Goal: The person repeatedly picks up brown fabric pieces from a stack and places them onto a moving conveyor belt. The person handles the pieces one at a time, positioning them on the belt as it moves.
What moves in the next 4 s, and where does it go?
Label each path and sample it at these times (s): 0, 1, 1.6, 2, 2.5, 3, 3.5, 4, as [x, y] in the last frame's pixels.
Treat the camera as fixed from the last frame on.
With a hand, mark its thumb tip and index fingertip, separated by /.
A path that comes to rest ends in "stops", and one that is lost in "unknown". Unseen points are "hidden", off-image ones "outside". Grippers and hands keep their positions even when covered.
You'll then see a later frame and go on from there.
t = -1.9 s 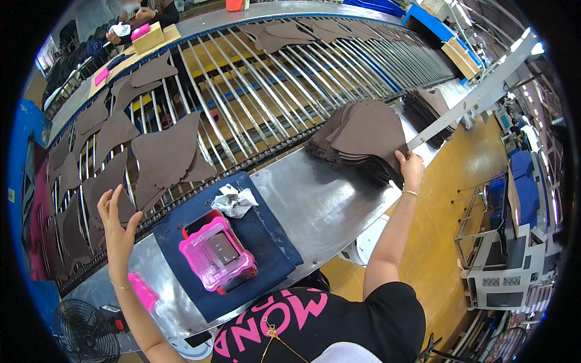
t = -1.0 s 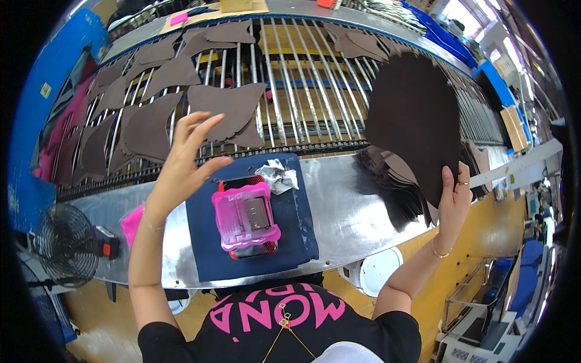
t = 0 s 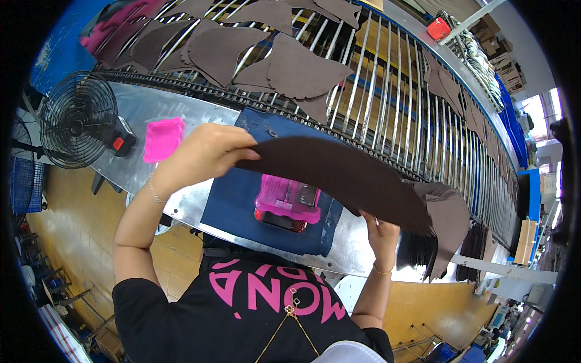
brown fabric piece: [340, 174] [337, 65] [299, 73] stops
brown fabric piece: [451, 221] [447, 219] [461, 227] [425, 105] [321, 114] [408, 209] [397, 105] [361, 109]
left hand: [249, 156]/[246, 151] [301, 44]/[294, 50] [291, 65]/[280, 53] [318, 101]/[321, 94] [183, 122]/[187, 116] [310, 184]/[307, 176] [292, 124]/[298, 103] [234, 120]/[239, 99]
right hand: [363, 212]/[366, 208] [445, 252]/[453, 257] [463, 258]/[470, 262] [429, 200]/[440, 200] [331, 185]/[335, 182] [412, 236]/[415, 231] [428, 154]/[432, 149] [433, 155]/[441, 154]

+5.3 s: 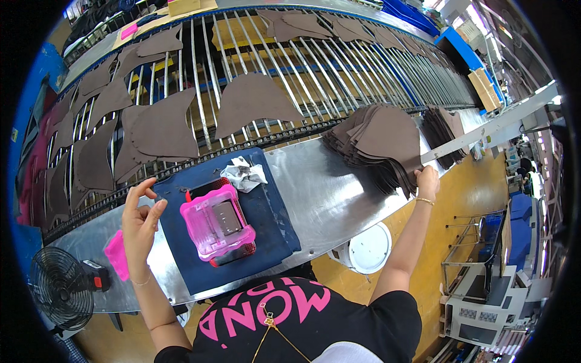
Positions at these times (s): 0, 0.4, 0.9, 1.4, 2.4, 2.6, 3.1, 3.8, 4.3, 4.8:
brown fabric piece: [389, 134] [393, 136] [202, 86] [173, 157] [255, 69] [222, 89] [221, 106] stops
brown fabric piece: hidden hidden [378, 138] [378, 138] [378, 138] [378, 138] [378, 138] [392, 135] [186, 112] [166, 167]
left hand: [165, 203]/[154, 181] [173, 200]/[165, 177] [143, 173]/[151, 173] [108, 238]/[109, 238] [157, 158]/[141, 138] [134, 183]/[118, 166] [132, 191]/[120, 173] [154, 189]/[140, 167] [138, 189]/[138, 174] [114, 247]/[116, 245]
right hand: [417, 172]/[424, 172] [430, 157]/[431, 154] [312, 150]/[321, 136] [249, 202]/[245, 194] [308, 95]/[314, 91] [250, 103]/[255, 95] [382, 121]/[386, 122] [419, 156]/[427, 152] [295, 143]/[312, 140] [247, 197]/[245, 192]

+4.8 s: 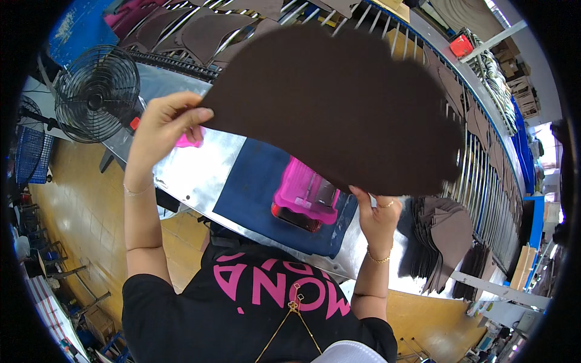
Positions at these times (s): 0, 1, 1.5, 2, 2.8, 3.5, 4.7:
brown fabric piece: [340, 109] [432, 131] [375, 83] [349, 80] stops
brown fabric piece: [452, 233] [452, 233] [452, 233] [452, 233] [454, 235] [388, 84] [460, 117]
left hand: [207, 114]/[209, 113] [455, 79]/[452, 78] [397, 48]/[423, 27] [310, 61]/[317, 26] [300, 87]/[307, 50] [221, 55]/[227, 47] [336, 96]/[339, 79]
right hand: [354, 188]/[358, 183] [447, 183]/[455, 173] [384, 106]/[384, 102] [447, 183]/[444, 180] [461, 271]/[467, 269] [358, 173]/[363, 171] [466, 172]/[466, 164]

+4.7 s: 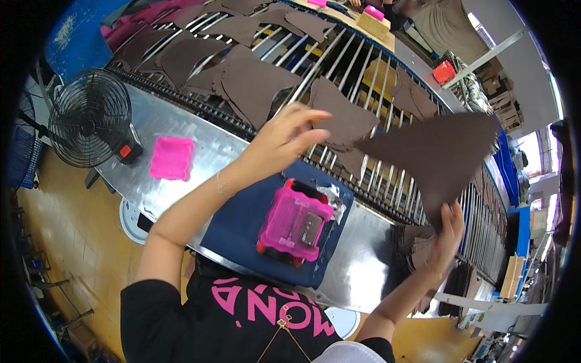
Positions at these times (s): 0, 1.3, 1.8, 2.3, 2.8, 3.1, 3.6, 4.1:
brown fabric piece: [440, 154] [304, 54] [299, 54] stops
left hand: [321, 142]/[325, 124] [298, 136]/[294, 135] [311, 123]/[310, 129] [303, 126]/[300, 135] [288, 137]/[286, 143] [283, 144]/[281, 143] [269, 158]/[267, 153] [258, 161]/[255, 148]
right hand: [445, 205]/[446, 197] [330, 68]/[329, 66] [333, 58]/[324, 65] [328, 63]/[322, 73] [336, 94]/[337, 94] [313, 142]/[317, 129] [307, 134]/[304, 124] [304, 130]/[302, 123]

